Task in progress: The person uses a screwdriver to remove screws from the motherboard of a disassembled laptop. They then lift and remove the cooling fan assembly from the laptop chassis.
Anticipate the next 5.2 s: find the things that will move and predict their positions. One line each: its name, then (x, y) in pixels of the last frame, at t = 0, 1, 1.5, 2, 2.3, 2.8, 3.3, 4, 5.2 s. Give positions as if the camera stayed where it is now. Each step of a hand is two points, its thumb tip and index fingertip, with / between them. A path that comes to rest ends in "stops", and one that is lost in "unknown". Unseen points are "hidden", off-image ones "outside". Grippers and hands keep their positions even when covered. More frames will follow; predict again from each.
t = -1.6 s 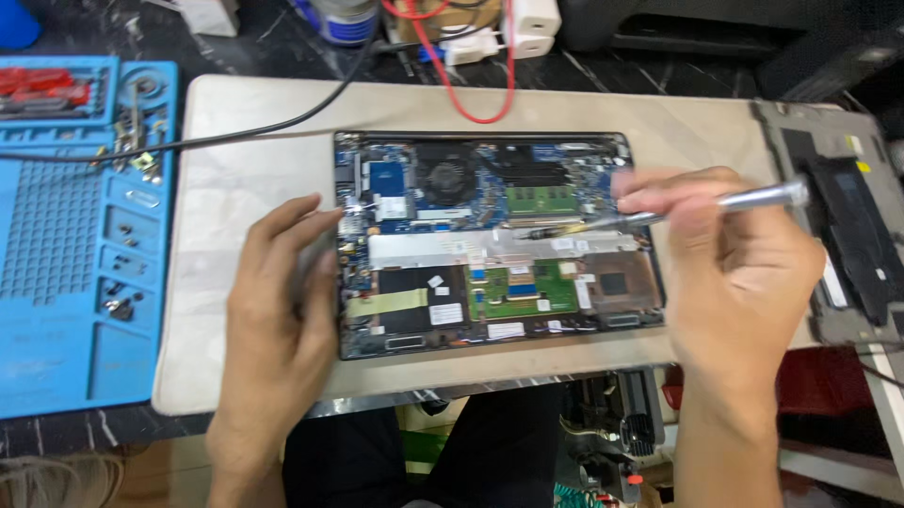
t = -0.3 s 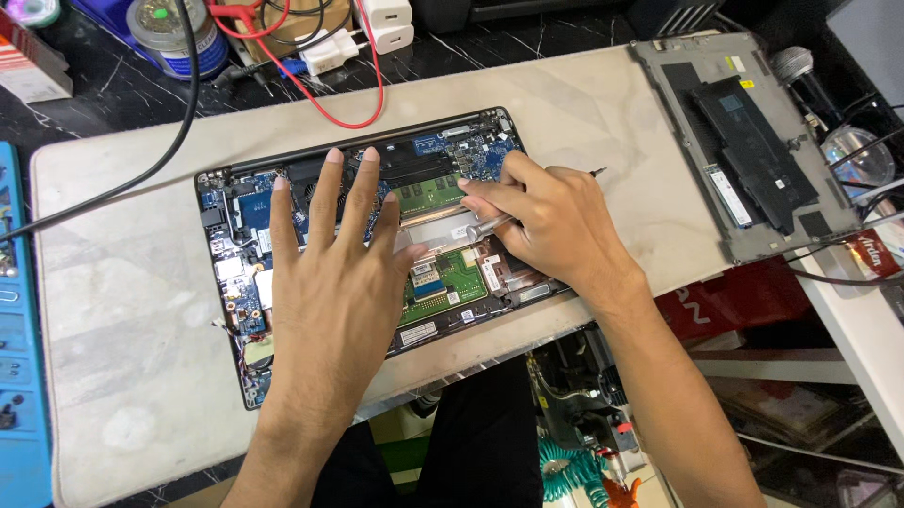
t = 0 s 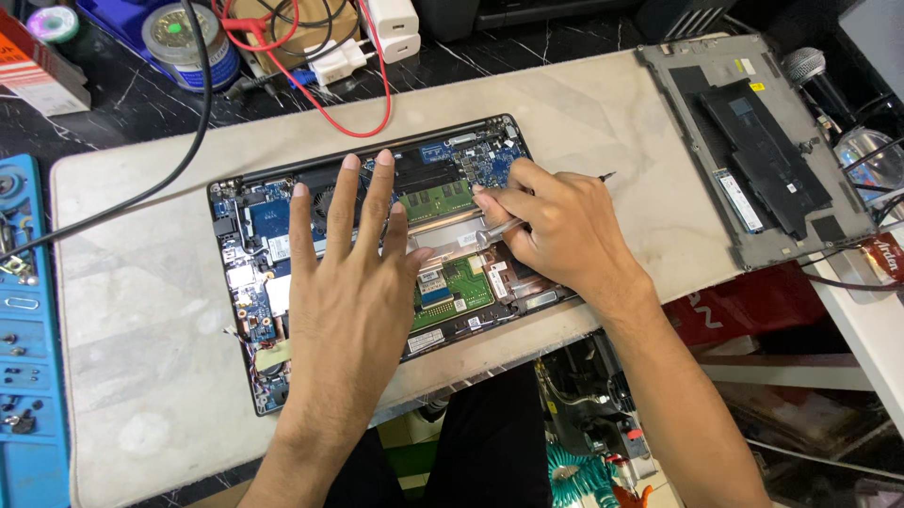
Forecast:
silver precision screwdriver: (506, 227) (452, 157) (461, 141) (551, 274) (591, 299) (685, 288) (834, 169) (770, 106) (767, 97)
green RAM module: (436, 199) (438, 205) (436, 184) (471, 244) (496, 261) (639, 208) (745, 168) (694, 131) (704, 136)
left hand: (429, 256)/(401, 204) (429, 249)/(400, 211) (414, 241)/(393, 195) (453, 289)/(460, 274) (501, 315)/(500, 303) (556, 307)/(546, 275) (581, 316)/(577, 288) (574, 312)/(568, 286) (579, 316)/(568, 295)
right hand: (479, 195)/(506, 213) (436, 187)/(458, 188) (437, 163)/(490, 162) (497, 254)/(484, 236) (529, 273)/(523, 247) (634, 265)/(636, 249) (765, 181)/(777, 173) (719, 136)/(721, 142) (719, 116)/(734, 128)

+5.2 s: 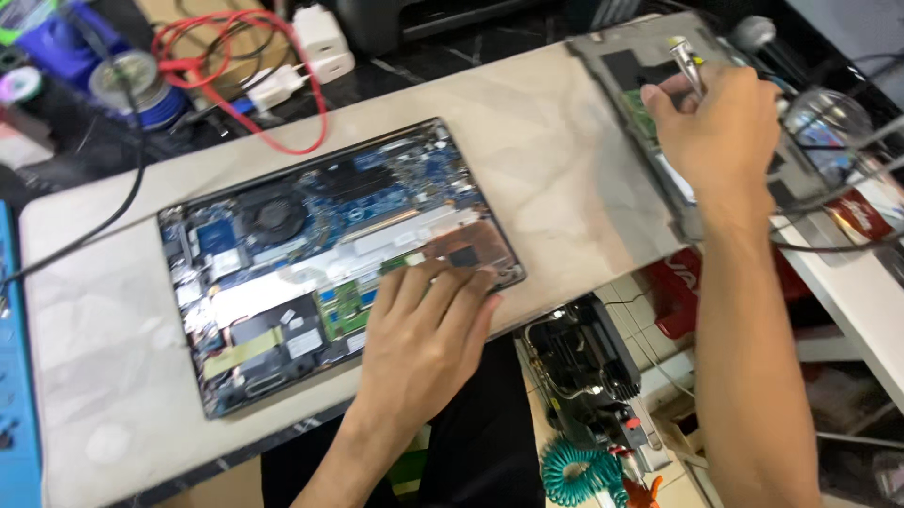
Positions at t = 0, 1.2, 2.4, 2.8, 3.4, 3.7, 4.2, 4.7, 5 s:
silver precision screwdriver: (689, 68) (185, 261) (228, 227) (253, 204) (218, 208) (200, 216) (182, 218) (148, 223) (113, 222)
green RAM module: (641, 113) (623, 115) stops
left hand: (501, 298)/(489, 278) (175, 321)/(159, 312) (223, 374)/(166, 335) stops
right hand: (647, 91)/(665, 101) (175, 247)/(206, 225) (225, 204)/(251, 191) (245, 176)/(277, 161) (210, 186)/(235, 174) (188, 210)/(200, 174) (173, 203)/(181, 177) (136, 211)/(137, 195) (55, 159)/(57, 165)

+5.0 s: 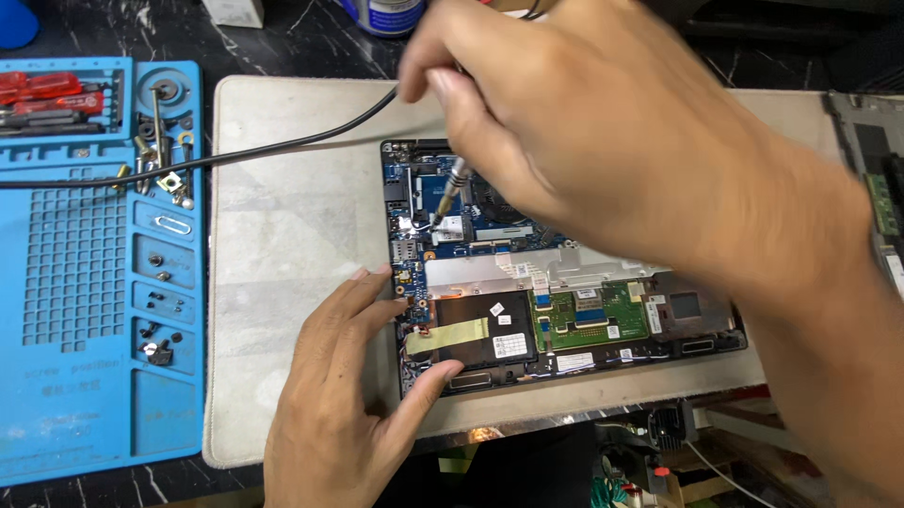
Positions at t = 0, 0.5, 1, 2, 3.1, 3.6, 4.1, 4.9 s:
silver precision screwdriver: (458, 175) (461, 166) (473, 167) (474, 165) (623, 223) (614, 233) (577, 156) (453, 183)
tiny metal bracket with screw: hidden hidden hidden hidden (467, 287) (467, 294) (417, 294) (273, 295)
left hand: (455, 365)/(401, 305) (454, 367)/(403, 306) (455, 365)/(404, 304) (454, 364)/(405, 302) (466, 300)/(461, 264) (465, 308)/(457, 294) (416, 304)/(415, 294) (259, 301)/(230, 280)
right hand: (446, 83)/(425, 86) (460, 126)/(422, 113) (449, 115)/(443, 107) (469, 146)/(448, 118) (727, 165)/(681, 146) (713, 173)/(668, 160) (661, 171)/(615, 169) (416, 286)/(477, 282)

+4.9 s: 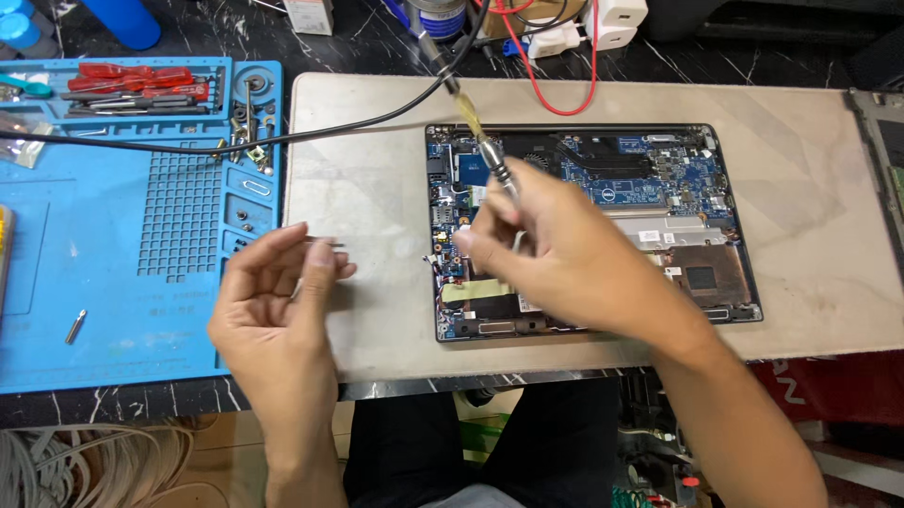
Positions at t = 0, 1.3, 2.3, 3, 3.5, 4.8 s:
silver precision screwdriver: (490, 152) outside outside (825, 134) (591, 199) (773, 170)
left hand: (327, 248)/(305, 231) (399, 244)/(399, 216) (446, 238)/(427, 211) (360, 236)/(369, 210) (425, 299)/(416, 236) (467, 337)/(417, 256)
right hand: (456, 241)/(508, 238) (808, 219)/(879, 240) outside (730, 189)/(806, 223) (550, 249)/(626, 263) (700, 199)/(741, 162)

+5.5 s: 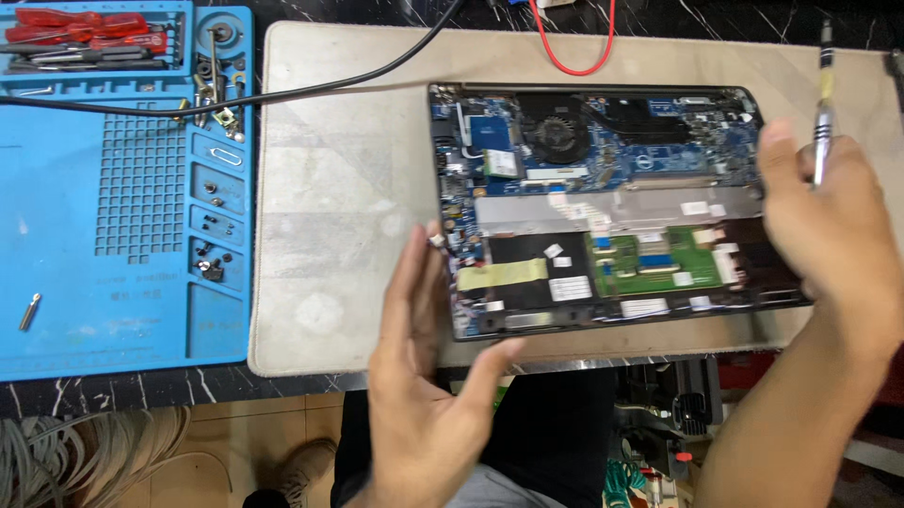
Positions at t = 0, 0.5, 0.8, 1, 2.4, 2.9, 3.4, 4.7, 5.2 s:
silver precision screwdriver: (822, 124) (873, 113) hidden hidden outside outside outside (861, 156) (827, 165)
black laptop with exposed motherboard: (619, 210) (665, 197) (712, 145) (799, 118) (753, 277) (861, 132) (753, 211) (623, 233) (623, 233)
left hand: (519, 340)/(415, 228) (545, 311)/(455, 199) (513, 201)/(525, 150) (518, 185)/(536, 130) (425, 173)/(503, 119) (392, 142)/(317, 75) (508, 175)/(560, 131) (423, 196)/(477, 169) (441, 195)/(404, 166)
right hand: (777, 122)/(793, 180) (844, 98)/(816, 140) outside unknown

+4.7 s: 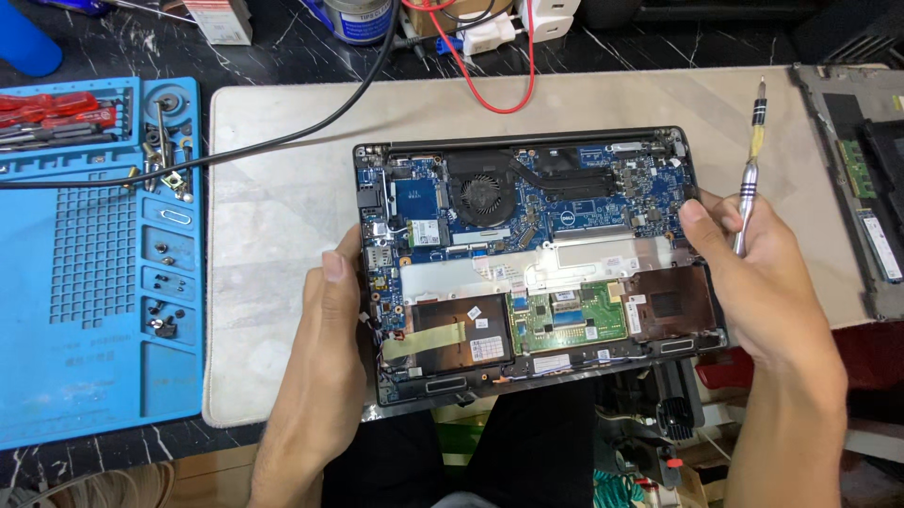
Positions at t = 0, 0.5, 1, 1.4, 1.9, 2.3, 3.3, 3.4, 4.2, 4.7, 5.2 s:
silver precision screwdriver: (750, 172) (717, 183) (702, 176) (678, 174) (679, 175) (729, 149) (713, 206) stops
small Wi-Fi card with white label: (425, 233) (425, 233) (425, 233) (425, 233) (419, 226) (417, 221) (440, 223) (432, 224) stops
left hand: (329, 253)/(401, 215) (358, 246)/(339, 215) (424, 262)/(396, 192) (430, 244)/(429, 215) (408, 234)/(420, 220) (416, 229)/(423, 208) (439, 233)/(430, 192) (431, 232)/(422, 191) (390, 210)/(399, 203) (401, 207)/(401, 204) (402, 205)/(403, 209)
right hand: (693, 205)/(734, 230) (657, 216)/(703, 244) (646, 214)/(682, 218) (630, 219)/(654, 161) (628, 219)/(646, 181) (730, 188)/(698, 201) (496, 220)/(502, 193) (439, 212)/(441, 173) (407, 201)/(402, 200) (410, 208)/(416, 210) (411, 202)/(416, 210)

